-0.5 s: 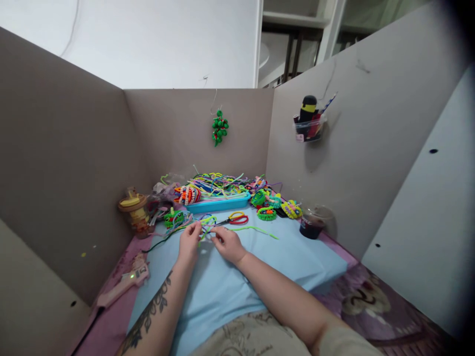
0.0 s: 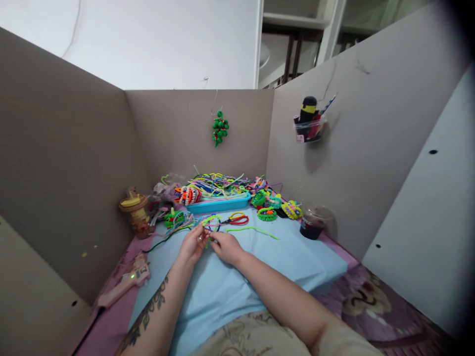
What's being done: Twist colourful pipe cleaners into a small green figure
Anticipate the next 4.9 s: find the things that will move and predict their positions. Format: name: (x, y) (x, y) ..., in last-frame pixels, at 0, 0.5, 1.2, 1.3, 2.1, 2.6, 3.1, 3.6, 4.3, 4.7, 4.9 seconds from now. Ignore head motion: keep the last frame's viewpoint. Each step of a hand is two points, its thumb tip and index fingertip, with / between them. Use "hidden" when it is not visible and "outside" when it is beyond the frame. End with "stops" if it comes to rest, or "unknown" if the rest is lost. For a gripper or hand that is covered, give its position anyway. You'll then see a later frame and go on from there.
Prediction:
green, blue and lilac pipe cleaner figure: (210, 228) (209, 230) (213, 233) (213, 234) (213, 235) (213, 238) (213, 240) (213, 240) (211, 241) (215, 244) (216, 244)
left hand: (204, 225)/(204, 227) (202, 223)/(202, 225) (212, 227)/(212, 230) (211, 227)/(211, 230) (213, 228)/(213, 231) (213, 229)/(215, 231) (212, 228)/(214, 231) (214, 230)/(214, 232) (212, 229)/(212, 233) (215, 231)/(215, 236) (216, 232)/(216, 237)
right hand: (213, 244)/(208, 240) (207, 258)/(201, 253) (219, 231)/(215, 229) (218, 231)/(215, 229) (220, 230)/(216, 231) (224, 230)/(217, 230) (218, 231)/(213, 232) (220, 230)/(217, 232) (216, 233)/(213, 232) stops

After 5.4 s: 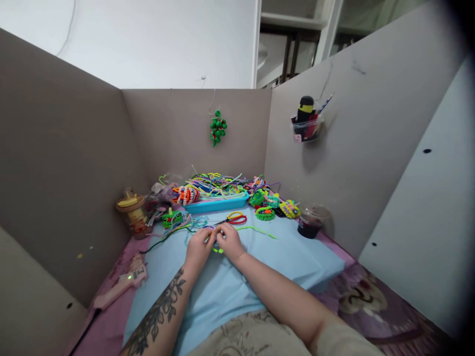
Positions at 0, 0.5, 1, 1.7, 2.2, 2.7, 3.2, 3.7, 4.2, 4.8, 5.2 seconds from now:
green, blue and lilac pipe cleaner figure: (216, 244) (215, 246) (215, 243) (205, 238) (204, 240) (208, 230) (214, 235) (214, 233) (214, 227) (215, 233) (213, 234)
left hand: (215, 235)/(217, 234) (214, 232)/(216, 232) (215, 232)/(216, 233) (204, 224)/(205, 230) (205, 225)/(206, 232) (203, 226)/(203, 232) (212, 229)/(212, 233) (213, 232)/(214, 236) (216, 235)/(218, 235) (214, 229)/(215, 231) (213, 228)/(212, 232)
right hand: (221, 234)/(215, 235) (220, 235)/(216, 235) (220, 235)/(217, 235) (212, 244)/(206, 235) (205, 248)/(202, 246) (237, 221)/(235, 221) (216, 234)/(213, 229) (215, 232)/(216, 230) (217, 232)/(221, 233) (216, 230)/(217, 228) (214, 233)/(213, 232)

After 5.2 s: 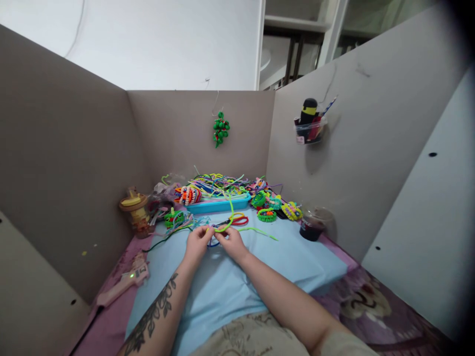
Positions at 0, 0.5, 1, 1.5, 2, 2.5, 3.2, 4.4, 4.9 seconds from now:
green, blue and lilac pipe cleaner figure: (215, 234) (215, 233) (214, 233) (215, 235) (217, 239) (218, 241) (218, 245) (208, 240) (208, 241)
left hand: (214, 229)/(214, 232) (214, 229)/(213, 231) (213, 228)/(213, 229) (215, 230)/(215, 232) (218, 231)/(217, 237) (220, 234)/(218, 238) (217, 235)/(216, 244) (208, 230)/(207, 238) (209, 230)/(207, 238)
right hand: (215, 233)/(215, 232) (217, 231)/(217, 231) (218, 229)/(218, 230) (220, 228)/(221, 228) (220, 229)/(222, 232) (219, 229)/(221, 235) (227, 228)/(222, 217) (229, 223)/(229, 222) (229, 222)/(231, 222)

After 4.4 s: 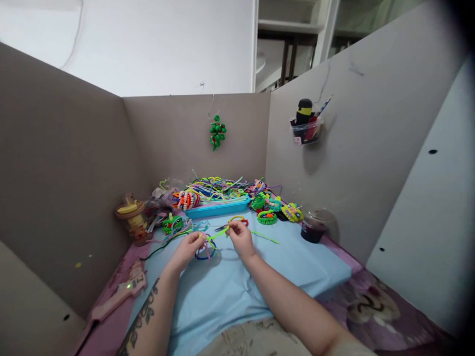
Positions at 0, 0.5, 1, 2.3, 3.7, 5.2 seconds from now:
left hand: (207, 236)/(206, 244) (207, 236)/(206, 244) (209, 238)/(207, 246) (209, 234)/(207, 244) (201, 228)/(201, 232) (215, 241)/(214, 244)
right hand: (228, 228)/(228, 227) (228, 227)/(229, 226) (224, 231)/(227, 230) (213, 246)/(214, 244) (222, 232)/(220, 236) (220, 237)/(220, 231)

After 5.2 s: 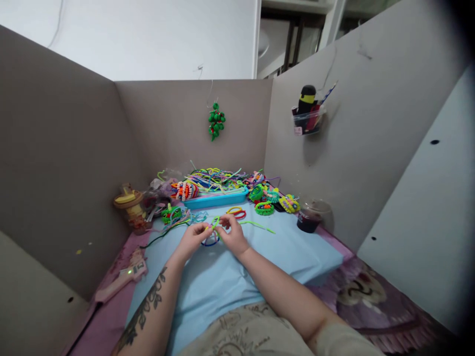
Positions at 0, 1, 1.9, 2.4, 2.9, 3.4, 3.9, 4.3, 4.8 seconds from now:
green, blue and lilac pipe cleaner figure: (212, 233) (196, 228) (214, 233) (214, 232) (214, 236) (208, 231) (208, 232) (208, 228) (212, 231)
left hand: (213, 230)/(212, 233) (194, 217)/(195, 223) (212, 226)/(211, 232) (212, 227)/(212, 232) (212, 229)/(212, 232) (206, 222)/(205, 228) (207, 224)/(205, 230) (204, 222)/(205, 228) (210, 226)/(211, 230)
right hand: (218, 227)/(218, 221) (217, 234)/(208, 238) (216, 227)/(213, 228) (216, 227)/(214, 227) (216, 229)/(211, 231) (212, 235)/(208, 233) (215, 232)/(212, 235) (215, 229)/(213, 220) (216, 229)/(216, 231)

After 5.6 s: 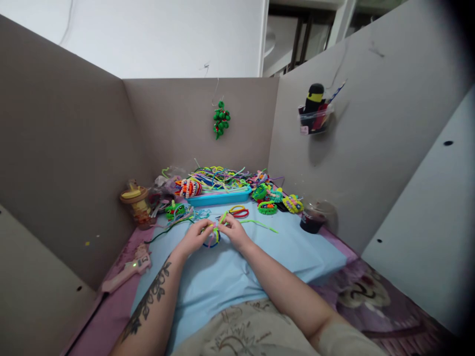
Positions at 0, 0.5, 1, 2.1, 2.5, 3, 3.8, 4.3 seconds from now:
green, blue and lilac pipe cleaner figure: (213, 235) (216, 228) (216, 234) (214, 229) (211, 224) (212, 221) (215, 219) (216, 219)
left hand: (215, 227)/(215, 231) (209, 221)/(209, 224) (213, 224)/(214, 228) (208, 221)/(209, 219) (202, 216)/(202, 215) (205, 219)/(203, 212) (209, 223)/(207, 228) (208, 222)/(207, 227)
right hand: (218, 225)/(220, 227) (221, 220)/(221, 223) (219, 224)/(219, 225) (220, 228)/(220, 227) (221, 226)/(221, 226) (222, 224)/(223, 223) (223, 221)/(225, 220) (228, 217)/(230, 218)

